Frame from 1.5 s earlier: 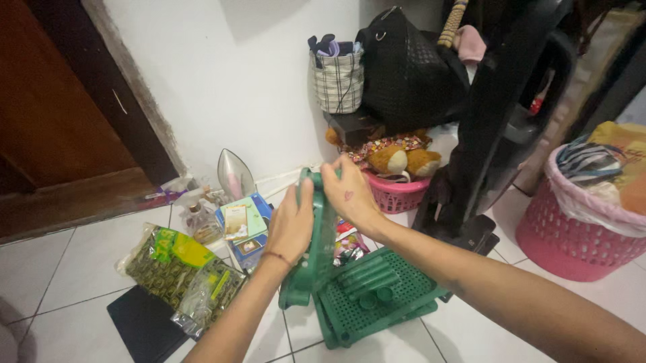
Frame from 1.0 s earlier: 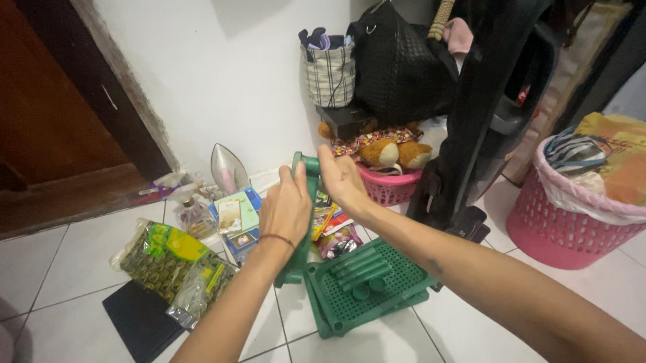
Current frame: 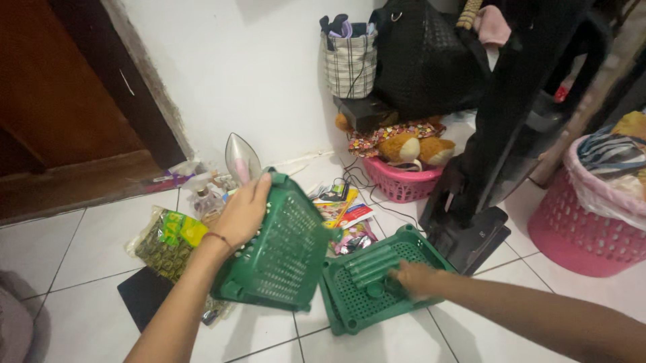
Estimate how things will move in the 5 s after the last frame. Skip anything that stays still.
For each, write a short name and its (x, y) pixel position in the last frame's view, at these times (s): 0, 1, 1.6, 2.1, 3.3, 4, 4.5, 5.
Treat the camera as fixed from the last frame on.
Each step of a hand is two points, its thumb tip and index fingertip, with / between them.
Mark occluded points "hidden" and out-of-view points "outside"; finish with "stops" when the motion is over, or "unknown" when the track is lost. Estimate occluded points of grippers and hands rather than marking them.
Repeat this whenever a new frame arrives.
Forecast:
green perforated plastic tray: (281, 245) (375, 236) (381, 272) stops
left hand: (265, 179)/(267, 188) (328, 303)/(338, 305) (337, 308)/(345, 304) (319, 306)/(341, 287) (324, 283)/(324, 268) (325, 283)/(326, 267) (323, 285)/(324, 270) (315, 318)/(334, 291)
right hand: (412, 292)/(391, 272) (451, 169)/(425, 193) (424, 256)/(425, 237) (416, 232)/(426, 211) (397, 259)/(392, 238) (400, 261)/(394, 242) (401, 263)/(395, 243) (443, 272)/(432, 236)

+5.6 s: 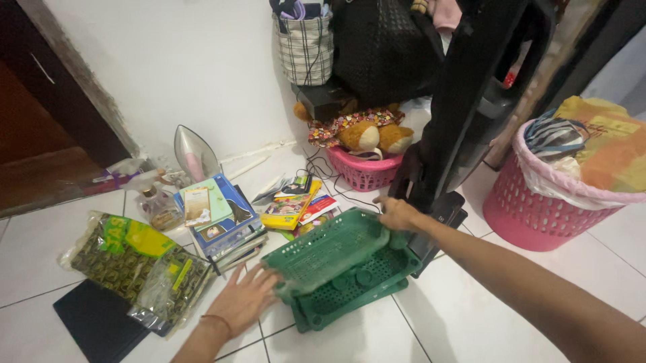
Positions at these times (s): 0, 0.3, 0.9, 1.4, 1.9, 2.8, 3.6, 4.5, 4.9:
green perforated plastic tray: (328, 252) (305, 258) (239, 246) (228, 255) (261, 253) (264, 242) (251, 235) (192, 240) (321, 230)
green plastic rack foot: hidden (360, 276) (341, 260) (326, 247) (309, 133) (332, 181) (338, 173) (368, 251) hidden
left hand: (276, 301)/(277, 280) (255, 246)/(243, 234) (175, 218)/(178, 227) (168, 220)/(172, 229) (202, 214)/(210, 226) (236, 250)/(200, 242) (190, 195)/(177, 191) (185, 211)/(143, 211) (285, 300)/(286, 284)
right hand: (379, 218)/(374, 201) (355, 197)/(350, 203) (327, 265)/(335, 260) (325, 249)/(323, 244) (317, 130)/(313, 120) (328, 166)/(327, 186) (328, 172)/(339, 163) (373, 256)/(358, 241) (381, 205)/(363, 222)

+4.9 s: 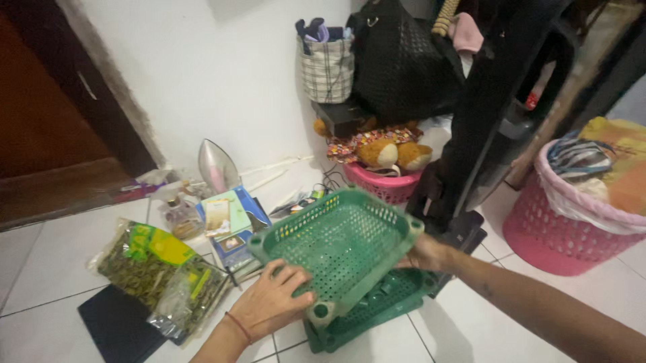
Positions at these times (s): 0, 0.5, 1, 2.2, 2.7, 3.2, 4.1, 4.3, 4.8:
green perforated plastic tray: (338, 247) (362, 283) (360, 284) (360, 284) (360, 284) (360, 285) (350, 249) (354, 240) (351, 276)
left hand: (303, 316)/(305, 300) (315, 326)/(326, 320) (289, 311)/(309, 290) (304, 304)/(312, 281) (296, 306)/(305, 284) (289, 318)/(301, 292) (284, 301)/(289, 259) (301, 285)/(287, 238) (304, 243)/(288, 239)
right hand: (398, 225)/(379, 241) (411, 273)/(411, 267) (390, 244)/(393, 225) (382, 270)/(371, 247) (388, 293)/(376, 268) (402, 314)/(397, 305) (372, 244)/(367, 229) (370, 229)/(369, 212) (376, 223)/(376, 226)

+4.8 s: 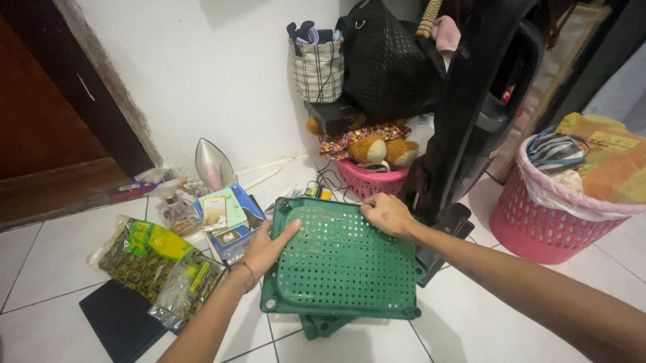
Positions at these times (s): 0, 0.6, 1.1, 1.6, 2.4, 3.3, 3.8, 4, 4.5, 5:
green perforated plastic tray: (343, 260) (308, 184) (304, 202) (281, 217) (308, 247) (311, 247) (311, 243) (321, 256) (323, 251) (274, 232)
green plastic rack foot: (375, 276) (375, 276) (375, 276) (365, 272) (310, 184) (313, 205) (310, 202) (313, 203) (313, 209) (202, 189)
left hand: (298, 225)/(283, 225) (302, 218)/(276, 199) (291, 258)/(295, 247) (234, 198)/(224, 199) (291, 223)/(266, 218) (316, 230)/(286, 215) (313, 239)/(287, 212) (320, 245)/(292, 215) (324, 254)/(295, 214) (227, 212)/(212, 203)
right hand: (365, 209)/(366, 213) (386, 162)/(373, 160) (379, 168)/(360, 180) (377, 284)/(364, 270) (310, 199)/(318, 178) (312, 216)/(326, 194) (307, 213)/(298, 180) (309, 209)/(305, 186) (312, 223)/(309, 190) (368, 172)/(374, 174)

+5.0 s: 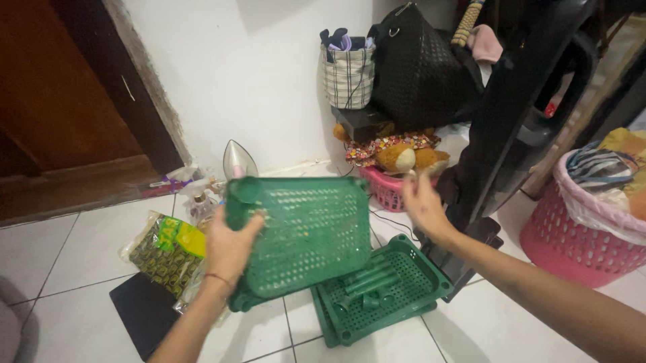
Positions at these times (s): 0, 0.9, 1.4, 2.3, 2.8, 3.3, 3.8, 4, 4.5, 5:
green perforated plastic tray: (303, 237) (295, 250) (309, 248) (316, 244) (313, 239) (336, 228) (348, 227) (347, 228) (347, 226) (281, 232)
green plastic rack foot: (245, 192) (222, 206) (228, 201) (224, 205) (224, 211) (272, 269) (286, 271) (287, 269) (334, 285) (255, 203)
green plastic rack foot: (387, 293) (391, 207) (389, 184) (394, 175) (391, 174) (426, 172) (438, 163) (434, 164) (418, 174) (318, 172)
left hand: (262, 215)/(247, 205) (238, 228)/(236, 227) (247, 225)/(247, 224) (247, 227)/(250, 224) (252, 230)/(243, 221) (295, 260)/(255, 234) (309, 266)/(268, 238) (312, 267)/(267, 233) (313, 283)/(290, 256) (269, 222)/(236, 227)
right hand: (402, 183)/(407, 185) (379, 211)/(379, 212) (382, 178)/(374, 180) (393, 166)/(367, 182) (400, 157)/(370, 174) (450, 135)/(406, 144) (469, 128)/(420, 140) (459, 133)/(417, 145) (437, 146)/(405, 157) (374, 286)/(368, 276)

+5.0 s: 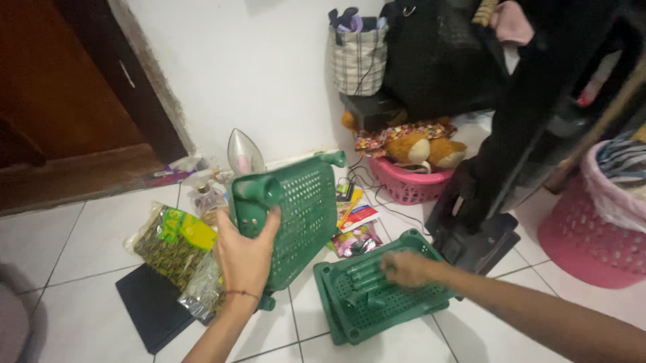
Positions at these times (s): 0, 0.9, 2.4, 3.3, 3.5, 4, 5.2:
green perforated plastic tray: (293, 222) (287, 231) (307, 236) (325, 236) (327, 242) (301, 242) (261, 254)
green plastic rack foot: (264, 191) (219, 205) (257, 215) (249, 219) (251, 225) (221, 235) hidden
green plastic rack foot: (335, 158) (306, 193) hidden hidden hidden hidden hidden
green plastic rack foot: (376, 300) (342, 215) (342, 217) (353, 213) (356, 217) (306, 203) (135, 276)
left hand: (280, 211)/(245, 215) (224, 223)/(239, 225) (274, 229)/(283, 235) (362, 266)/(341, 190) (370, 267)/(341, 191) (277, 246)/(284, 217) (172, 282)/(157, 257)
right hand: (389, 276)/(384, 266) (338, 220)/(332, 212) (333, 267)/(331, 206) (350, 267)/(356, 193) (354, 268)/(357, 196) (331, 251)/(337, 191) (354, 217)/(356, 196)

